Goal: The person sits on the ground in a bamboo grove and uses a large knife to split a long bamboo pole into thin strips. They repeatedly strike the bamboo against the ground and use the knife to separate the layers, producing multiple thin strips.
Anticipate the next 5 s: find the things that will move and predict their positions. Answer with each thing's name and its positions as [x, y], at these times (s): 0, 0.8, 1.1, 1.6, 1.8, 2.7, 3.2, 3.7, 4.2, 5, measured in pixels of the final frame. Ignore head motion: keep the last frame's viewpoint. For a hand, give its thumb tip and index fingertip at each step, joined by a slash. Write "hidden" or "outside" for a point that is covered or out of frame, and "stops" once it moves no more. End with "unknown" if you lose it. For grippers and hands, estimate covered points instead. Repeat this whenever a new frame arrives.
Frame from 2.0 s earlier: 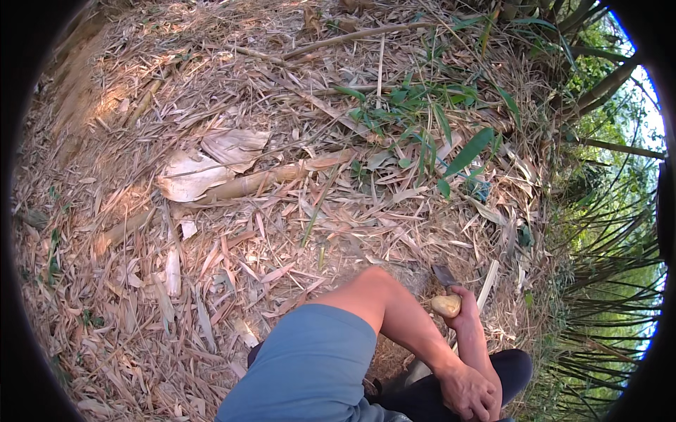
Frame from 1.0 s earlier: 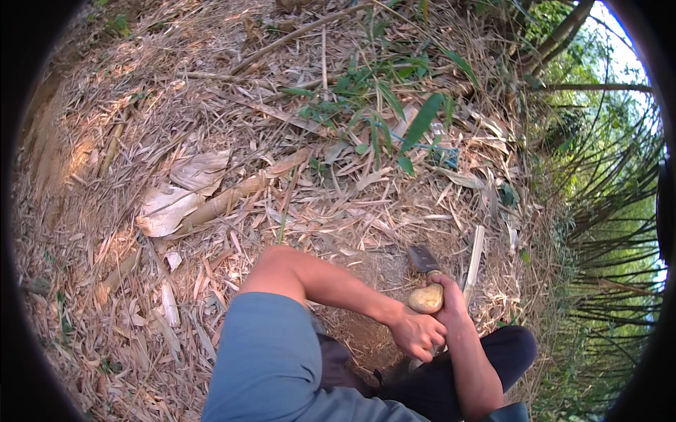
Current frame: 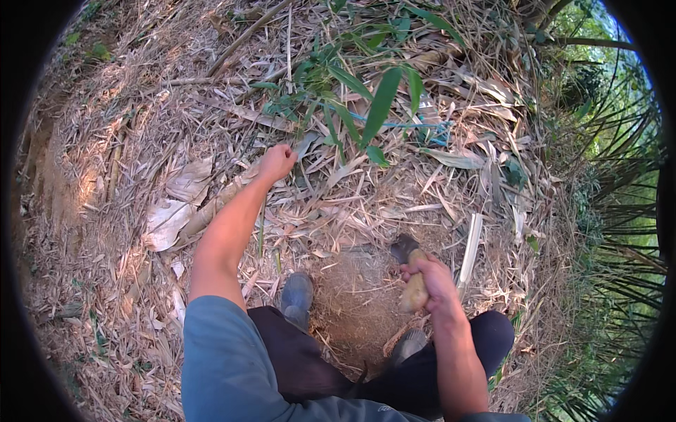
large knife with wooden handle: [414, 269] [415, 271] [412, 269] [387, 251] [395, 232] [419, 255] stops
long pale bamboo strip: [289, 47] [293, 53] [313, 50] [344, 47] [353, 50] [493, 224] [444, 160] [380, 158] [372, 131] [360, 113]
thin curved bamboo sliver: hidden hidden [333, 58] [399, 54] [442, 81] [527, 240] [486, 197] [386, 199] [431, 173] [476, 185]
left hand: [297, 153]/[289, 159] [303, 87]/[307, 86] [323, 70]/[329, 72] [362, 89]/[371, 75] [417, 106]/[421, 86] [444, 347]/[440, 330] [381, 192]/[377, 177] [239, 60]/[229, 60] [269, 62]/[276, 52] [284, 44]/[296, 44]
right hand: [412, 266]/[415, 251] [416, 281]/[423, 264] [409, 274]/[415, 261] [377, 289]/[393, 257] [382, 269]/[394, 235] [468, 232]/[436, 234] [423, 242]/[419, 227] [462, 242]/[470, 215] [481, 235]/[485, 223] [479, 254]/[473, 261]

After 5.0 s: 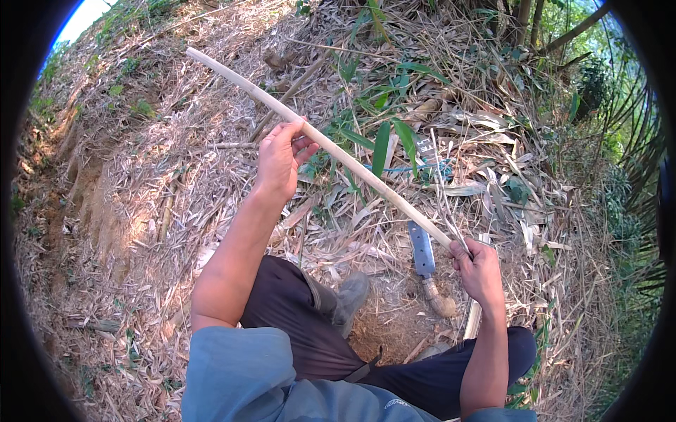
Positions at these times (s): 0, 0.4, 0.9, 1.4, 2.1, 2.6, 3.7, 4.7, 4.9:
long pale bamboo strip: [343, 156] [356, 176] [367, 187] [356, 192] [339, 205] [350, 183] [324, 173] [389, 142] [389, 116]
left hand: [296, 122]/[303, 121] [290, 123]/[293, 116] [260, 121]/[264, 116] [219, 124]/[225, 115] [186, 139]/[193, 147] [197, 135]/[205, 143] [222, 130]/[232, 131] [243, 141]/[224, 141] [258, 138]/[234, 150]
right hand: [453, 245]/[453, 254] [449, 246]/[449, 261] [530, 225]/[554, 235] [467, 239]/[463, 246] [433, 245]/[451, 247] [447, 227]/[463, 242] [449, 224]/[461, 240] [550, 231]/[560, 257] [546, 217]/[552, 247]

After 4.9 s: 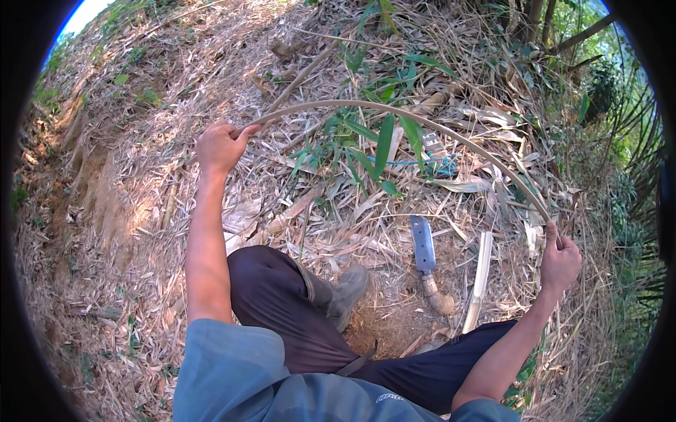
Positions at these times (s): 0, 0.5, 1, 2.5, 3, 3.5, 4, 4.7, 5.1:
long pale bamboo strip: [391, 109] [390, 109] [404, 178] [407, 184] [391, 189] [392, 184] [376, 180] [392, 187] [398, 198]
left hand: [259, 129]/[235, 140] [294, 134]/[257, 150] [265, 160]/[241, 161] [313, 158]/[304, 142] [323, 168]/[299, 166] [341, 172]/[324, 170] [344, 172]/[322, 170] [361, 175]/[334, 171] [385, 186]/[377, 169]
right hand: [549, 221]/[554, 251] [542, 223]/[558, 247] [542, 240]/[553, 256] [554, 223]/[553, 254] [485, 225]/[499, 242] [467, 211]/[486, 220] [466, 214]/[482, 224] [459, 220]/[471, 221] [428, 229]/[423, 231]

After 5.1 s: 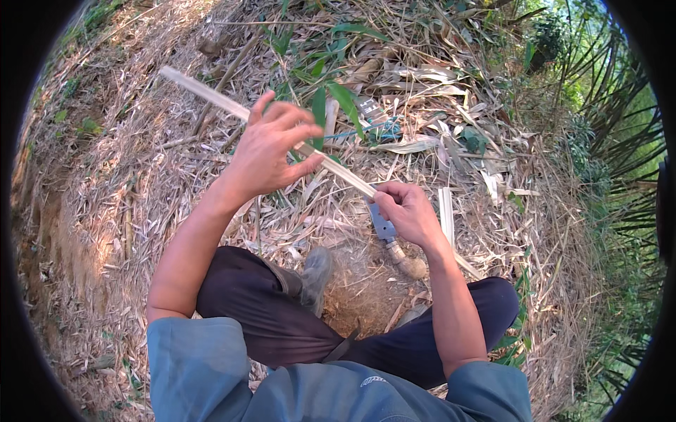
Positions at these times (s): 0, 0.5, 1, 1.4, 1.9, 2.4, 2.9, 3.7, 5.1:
long pale bamboo strip: [338, 170] [383, 138] [435, 116] [328, 155] [330, 159] [349, 161] [353, 148] [359, 134] [362, 142]
left hand: [319, 160]/[307, 144] [312, 139]/[305, 136] [340, 123]/[342, 107] [221, 65]/[257, 65] [238, 63]/[261, 82] [216, 88]/[241, 82] [231, 74]/[253, 68] [244, 73]/[251, 74] [243, 64]/[243, 71]
right hand: [376, 195]/[372, 198] [414, 176]/[410, 191] [451, 167]/[450, 190] [375, 192]/[386, 217] [368, 196]/[377, 224] [400, 193]/[403, 205] [410, 196]/[417, 201] [425, 182]/[426, 184] [425, 183]/[424, 210]

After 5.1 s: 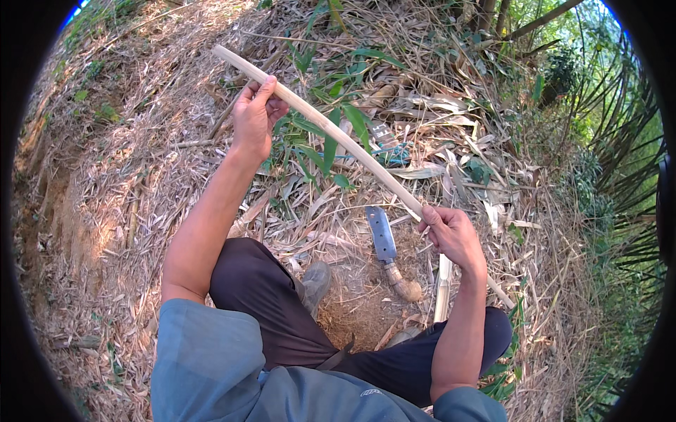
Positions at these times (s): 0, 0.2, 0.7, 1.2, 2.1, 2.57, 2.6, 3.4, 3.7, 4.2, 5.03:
long pale bamboo strip: [370, 162] [373, 165] [372, 167] [375, 197] [376, 207] [384, 217] [382, 215] [399, 224] [381, 188] [376, 187] [431, 181]
left hand: [269, 78]/[268, 84] [269, 80]/[267, 86] [263, 78]/[261, 84] [194, 72]/[203, 75] [193, 74]/[200, 77] [184, 83]/[191, 85] [182, 84]/[189, 87] [380, 219]/[377, 213] [367, 194]/[355, 202] [357, 190]/[343, 202] [375, 149]/[372, 140]
right hand: [424, 206]/[422, 231] [425, 208]/[425, 232] [423, 209]/[424, 231] [426, 229]/[412, 240] [441, 228]/[415, 225] [424, 230]/[414, 223] [424, 229]/[414, 221] [407, 230]/[405, 224] [449, 199]/[462, 192] [446, 195]/[446, 195] [498, 198]/[489, 184]

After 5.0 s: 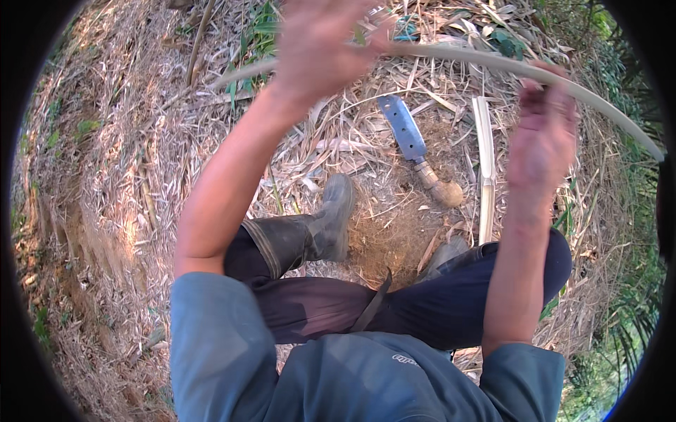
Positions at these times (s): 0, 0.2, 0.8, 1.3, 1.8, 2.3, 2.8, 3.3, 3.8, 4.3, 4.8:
long pale bamboo strip: [465, 56] [610, 78] [594, 66] [595, 81] [607, 55] [388, 99] [384, 78] [395, 104] [402, 104] [381, 83] [375, 80]
short green bamboo stick: [276, 192] [276, 192] [292, 203] [122, 136] [160, 45] [257, 51] [253, 70] [244, 68] [256, 67] [271, 57] [268, 54]
left hand: [357, 19]/[349, 8] [225, 101]/[229, 109] [284, 192]/[282, 194] [148, 139]/[148, 139] [230, 57]/[242, 42] [342, 95]/[341, 74] [355, 80]/[357, 73] [360, 102]/[354, 71] [359, 104]/[359, 67] [358, 85]/[373, 61] [358, 84]/[370, 62]
right hand: [568, 89]/[551, 65] [643, 161]/[637, 141] [641, 157]/[633, 142] unknown

